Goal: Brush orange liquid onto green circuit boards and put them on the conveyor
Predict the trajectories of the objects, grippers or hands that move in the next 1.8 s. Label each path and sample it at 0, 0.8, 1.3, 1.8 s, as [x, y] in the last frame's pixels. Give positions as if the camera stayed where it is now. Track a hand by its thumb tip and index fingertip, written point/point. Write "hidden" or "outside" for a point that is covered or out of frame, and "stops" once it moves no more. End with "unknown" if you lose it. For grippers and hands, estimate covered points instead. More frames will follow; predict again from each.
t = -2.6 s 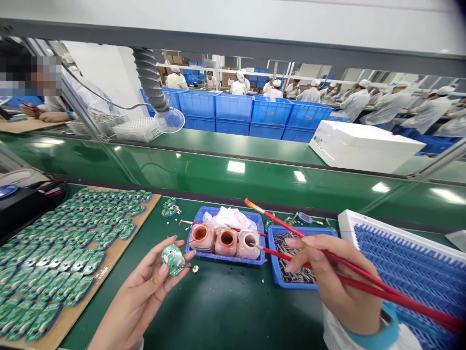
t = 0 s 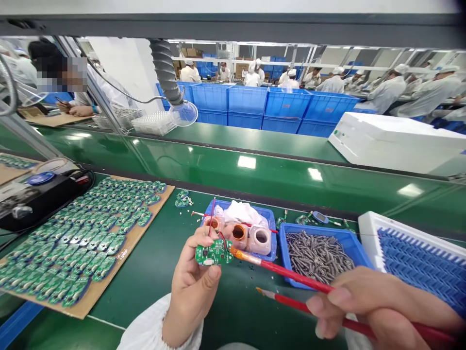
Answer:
pair of red paintbrushes: [342, 306] [464, 295] outside outside
green circuit board with wires: [214, 253] [218, 182] [245, 169] [261, 162]
left hand: [219, 263]/[207, 246] [224, 182]/[223, 172] [272, 179]/[271, 177] [291, 220]/[288, 216]

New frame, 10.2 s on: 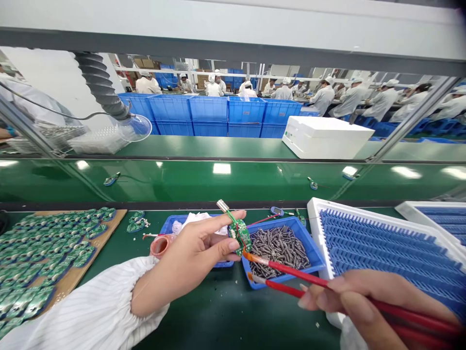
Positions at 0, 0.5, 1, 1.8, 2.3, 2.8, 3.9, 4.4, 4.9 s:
pair of red paintbrushes: hidden hidden [459, 272] outside [449, 291] hidden [410, 277] [420, 275] [433, 251]
green circuit board with wires: [240, 236] [265, 165] [284, 173] stops
green circuit board with wires: [276, 211] [276, 211] [283, 207] [274, 220] [275, 225] [268, 216] [267, 212] [271, 180] [271, 180]
green circuit board with wires: [111, 180] [111, 180] [111, 180] [111, 180] [111, 180] [111, 180] [111, 180] [173, 175] [212, 172]
left hand: [244, 242]/[244, 212] [249, 173]/[248, 171] [293, 208]/[293, 205] [278, 216]/[291, 212] [280, 222]/[290, 218] [269, 210]/[281, 210] [266, 207]/[277, 202] unknown

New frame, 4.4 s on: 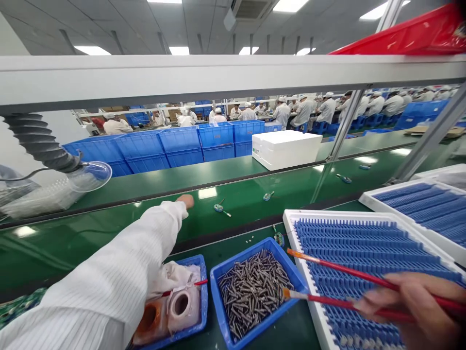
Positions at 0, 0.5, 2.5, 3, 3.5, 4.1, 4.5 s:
pair of red paintbrushes: [375, 294] [376, 264] [181, 335] outside outside outside outside
green circuit board with wires: [157, 219] [177, 211] hidden hidden outside outside outside
right hand: [385, 279]/[377, 276] [389, 277]/[398, 269] [167, 319]/[142, 319] outside outside outside outside

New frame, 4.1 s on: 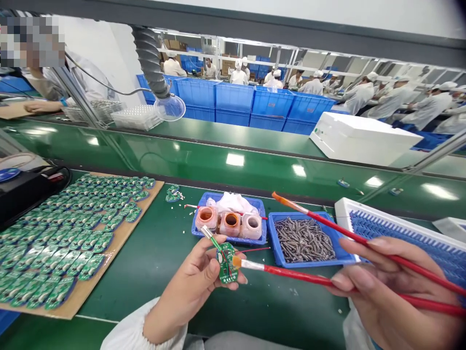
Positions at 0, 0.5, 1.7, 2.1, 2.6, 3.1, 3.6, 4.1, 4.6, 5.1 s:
pair of red paintbrushes: [360, 264] [351, 260] hidden hidden [322, 233] [274, 179] [269, 180] [268, 189] [250, 201] [247, 203]
green circuit board with wires: [227, 262] [231, 263] [221, 245] [219, 245] [193, 239] [176, 236] [178, 234] [181, 234] [185, 232] [186, 234]
left hand: [218, 259]/[224, 240] [220, 258]/[229, 242] [215, 251]/[211, 229] [214, 253]/[209, 231] [188, 244]/[181, 225] [169, 237]/[163, 225] [172, 233]/[167, 224] [175, 231]/[171, 224] [179, 228]/[174, 222] [179, 229]/[175, 223]
right hand: [354, 268]/[376, 246] [339, 263]/[358, 239] unknown

